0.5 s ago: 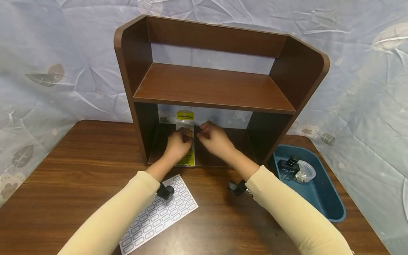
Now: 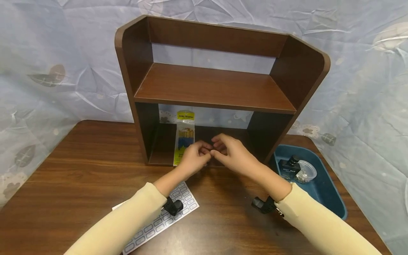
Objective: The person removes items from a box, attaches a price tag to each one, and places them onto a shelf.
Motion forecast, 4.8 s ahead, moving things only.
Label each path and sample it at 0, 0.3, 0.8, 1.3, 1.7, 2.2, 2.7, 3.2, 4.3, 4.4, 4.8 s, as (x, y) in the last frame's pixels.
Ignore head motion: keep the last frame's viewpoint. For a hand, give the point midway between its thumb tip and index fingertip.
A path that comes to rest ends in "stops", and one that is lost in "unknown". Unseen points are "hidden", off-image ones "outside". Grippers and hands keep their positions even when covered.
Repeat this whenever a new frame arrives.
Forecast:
left hand: (211, 152) (224, 162) (248, 179) (268, 193) (275, 200) (283, 203) (285, 198) (285, 194) stops
right hand: (211, 147) (224, 154) (253, 161) (283, 162) (299, 158) (303, 163) (297, 166) (294, 166) (295, 168) (295, 168) (300, 168)

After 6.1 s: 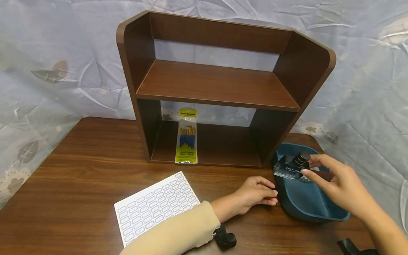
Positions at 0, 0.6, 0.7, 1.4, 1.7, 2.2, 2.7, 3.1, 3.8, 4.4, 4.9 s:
black ink bottle: (293, 167) (272, 174) (266, 177) (240, 193) (234, 197) (226, 202) (224, 203) stops
white sheet of price labels: (157, 209) (157, 209) (157, 209) (157, 209) (157, 209) (157, 209) (157, 209) (157, 209) (157, 208) (156, 209) (161, 200)
left hand: (275, 190) (242, 174) (236, 171) (213, 169) (197, 167) (177, 171) (170, 181) (169, 183) (169, 183) (169, 183) (173, 170)
right hand: (303, 165) (280, 174) (274, 176) (247, 191) (240, 195) (232, 200) (230, 201) stops

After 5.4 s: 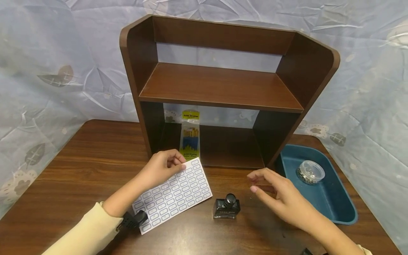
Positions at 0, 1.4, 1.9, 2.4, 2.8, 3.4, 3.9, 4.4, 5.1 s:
white sheet of price labels: (171, 194) (201, 182) (202, 183) (202, 184) (203, 185) (201, 184) (200, 185) stops
left hand: (184, 165) (218, 160) (225, 161) (224, 161) (226, 161) (228, 163) (227, 164) (227, 164) (224, 163)
right hand: (248, 185) (235, 162) (234, 161) (235, 159) (234, 160) (232, 162) stops

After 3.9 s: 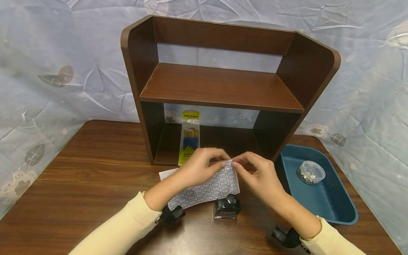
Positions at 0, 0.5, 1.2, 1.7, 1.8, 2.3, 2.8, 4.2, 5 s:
white sheet of price labels: (201, 186) (201, 186) (201, 188) (201, 188) (201, 188) (200, 189) (199, 189) (169, 211) (156, 223)
small price label sticker: hidden hidden hidden hidden hidden (227, 165) (228, 165) (236, 169) (240, 184)
left hand: (228, 164) (228, 164) (224, 163) (223, 162) (224, 162) (223, 162) (223, 162) (187, 176) (174, 189)
right hand: (232, 164) (232, 165) (232, 164) (232, 165) (232, 165) (231, 167) (231, 167) (240, 172) (246, 186)

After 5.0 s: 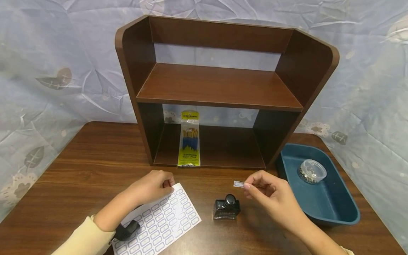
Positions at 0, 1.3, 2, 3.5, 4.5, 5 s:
small price label sticker: (239, 184) (235, 206) (230, 221) (227, 221) stops
left hand: (173, 190) (185, 184) (207, 195) (224, 210) stops
right hand: (245, 186) (241, 210) (236, 222) (230, 225) stops

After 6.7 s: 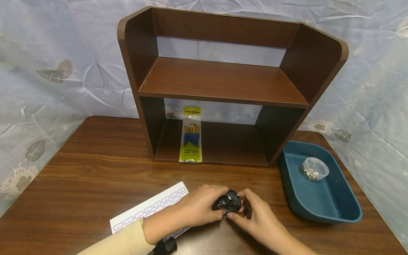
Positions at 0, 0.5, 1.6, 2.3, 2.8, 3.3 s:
black ink bottle: (228, 203) (228, 203) (234, 191) (234, 155) (234, 137) (233, 132)
small price label sticker: (228, 213) (228, 213) (233, 200) (236, 163) (236, 144) (234, 139)
left hand: (223, 207) (223, 207) (231, 191) (232, 155) (233, 135) (231, 131)
right hand: (230, 206) (231, 206) (237, 193) (241, 156) (241, 138) (238, 134)

